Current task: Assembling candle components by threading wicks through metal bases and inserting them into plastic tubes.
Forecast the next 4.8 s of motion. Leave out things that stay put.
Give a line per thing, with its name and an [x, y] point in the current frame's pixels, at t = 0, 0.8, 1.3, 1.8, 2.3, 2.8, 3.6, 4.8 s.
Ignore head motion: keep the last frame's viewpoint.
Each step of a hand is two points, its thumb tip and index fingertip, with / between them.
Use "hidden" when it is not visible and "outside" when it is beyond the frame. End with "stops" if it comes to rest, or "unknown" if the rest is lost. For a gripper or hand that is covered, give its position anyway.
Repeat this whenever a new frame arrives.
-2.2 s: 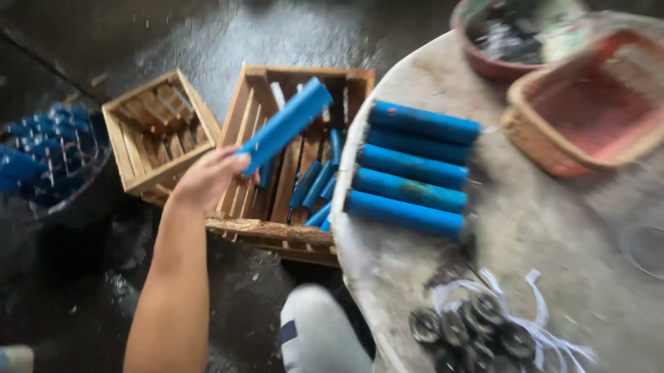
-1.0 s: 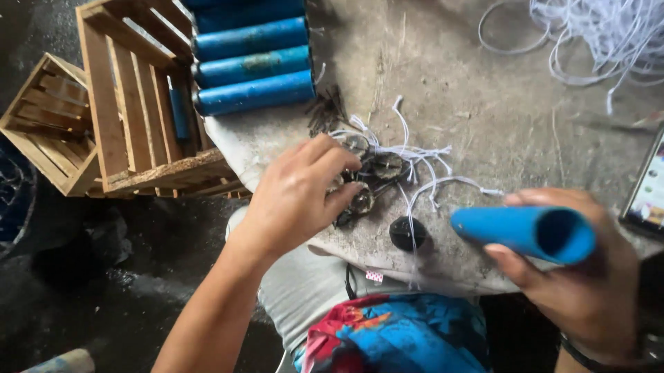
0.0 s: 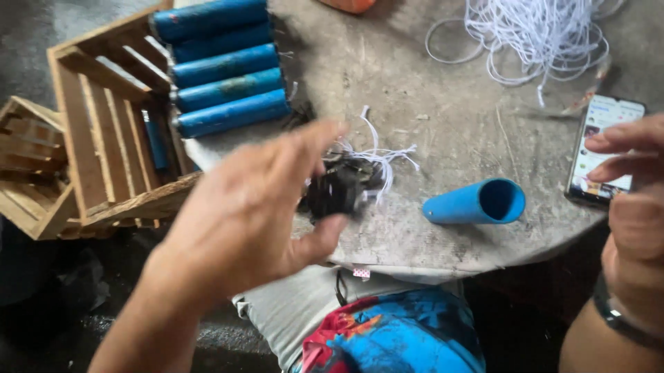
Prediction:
blue plastic tube: [474, 203] [474, 203] [474, 203] [474, 203] [519, 186] [560, 170] [534, 184] hidden
black metal base with white wick: [334, 194] hidden hidden [558, 188] [531, 214] outside [584, 119] hidden
left hand: [343, 219]/[333, 123] [519, 136]/outside outside/[623, 30] [546, 216]/[597, 107] [502, 243]/[572, 151] [466, 212]/[454, 145] [468, 258]/[460, 243] [522, 257]/[503, 220]
right hand: [629, 185]/[613, 148] [477, 163]/[485, 147] [554, 205]/[543, 227] [523, 224]/[554, 196] [499, 237]/[574, 183] outside/[646, 118] [606, 142]/[564, 127] [534, 252]/[530, 223]

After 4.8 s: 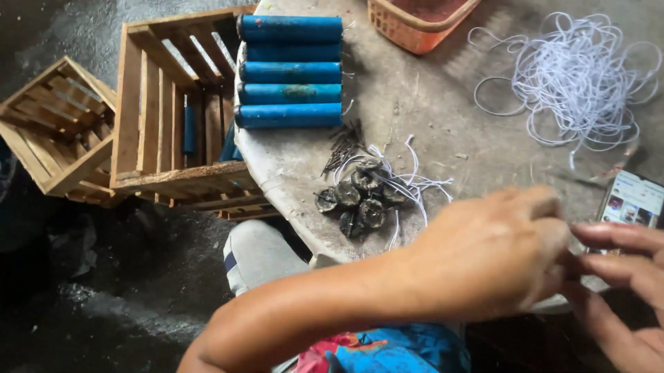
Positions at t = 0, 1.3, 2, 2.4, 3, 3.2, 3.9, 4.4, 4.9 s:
blue plastic tube: hidden [524, 299] [531, 299] [524, 295] [528, 286] [523, 280] [521, 258] [536, 250] [544, 261]
black metal base with white wick: hidden [459, 263] [463, 259] [462, 259] [468, 260] [457, 254] [465, 243] hidden hidden
left hand: [581, 280]/[557, 249] [466, 204]/[486, 181] [362, 136]/[359, 138] [361, 127]/[361, 130] [334, 126]/[338, 126] [330, 138]/[332, 136] [381, 121]/[377, 120] [520, 247]/[520, 249] [548, 262]/[520, 277]
right hand: [573, 287]/[573, 260] [589, 331]/[581, 327] [594, 339]/[583, 338] [582, 329]/[573, 325] [593, 313]/[579, 300] [588, 305]/[576, 296] [558, 268]/[551, 263] [560, 254]/[560, 258] [562, 265]/[556, 268]

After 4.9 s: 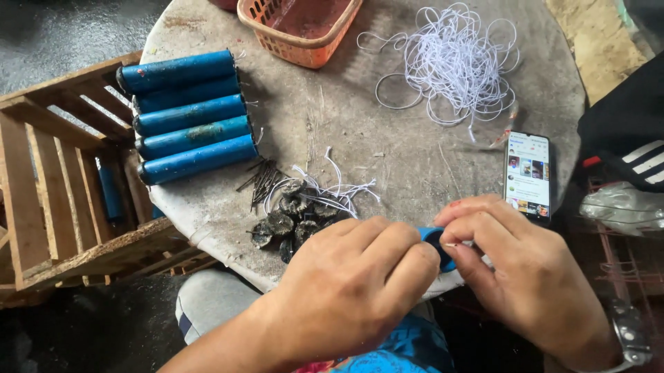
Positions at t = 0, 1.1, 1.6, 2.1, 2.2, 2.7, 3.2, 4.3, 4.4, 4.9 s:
blue plastic tube: [436, 247] [422, 235] [520, 121] [381, 134] [373, 140] [410, 99] stops
black metal base with white wick: hidden [387, 242] [395, 231] stops
thin rusty nail: hidden [394, 241] [333, 240] [349, 256] [344, 254] hidden hidden hidden hidden hidden
left hand: [422, 255]/[409, 274] [379, 249]/[369, 246] [321, 243]/[315, 251] [341, 262]/[338, 255] [343, 260]/[337, 241] [400, 222]/[402, 217] [430, 233]/[418, 232] [403, 232]/[396, 232] [399, 235]/[397, 233] [397, 245]/[394, 241]
right hand: [452, 245]/[452, 247] [442, 257]/[443, 220] [642, 137]/[629, 148] [413, 159]/[429, 146] [403, 176]/[418, 155] [415, 216]/[405, 195] [445, 224]/[447, 216] [420, 241]/[424, 232] [418, 245]/[419, 234] [413, 251]/[415, 244]

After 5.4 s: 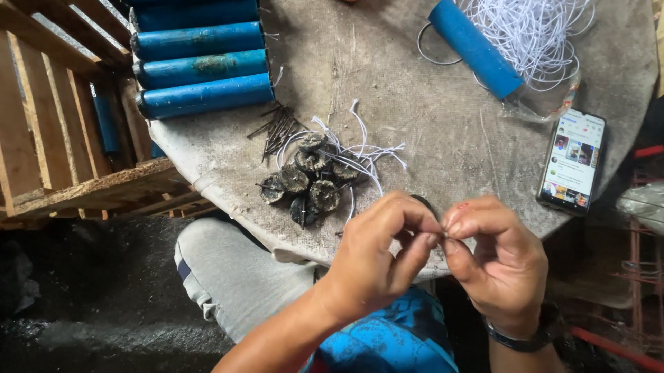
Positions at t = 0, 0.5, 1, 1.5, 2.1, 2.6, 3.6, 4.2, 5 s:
left hand: [433, 231]/[433, 233] [431, 237]/[431, 237] [421, 232]/[421, 232] [417, 238]/[417, 239] [418, 246]/[415, 244] [415, 239]/[413, 241] [415, 235]/[417, 235] [419, 234]/[425, 231] [412, 239]/[411, 233]
right hand: [446, 240]/[455, 237] [451, 244]/[450, 243] [438, 246]/[450, 244] [434, 240]/[438, 240] [436, 250]/[438, 247] [429, 249]/[440, 242] [432, 245]/[441, 237] [440, 239]/[440, 235] [436, 239]/[439, 231]

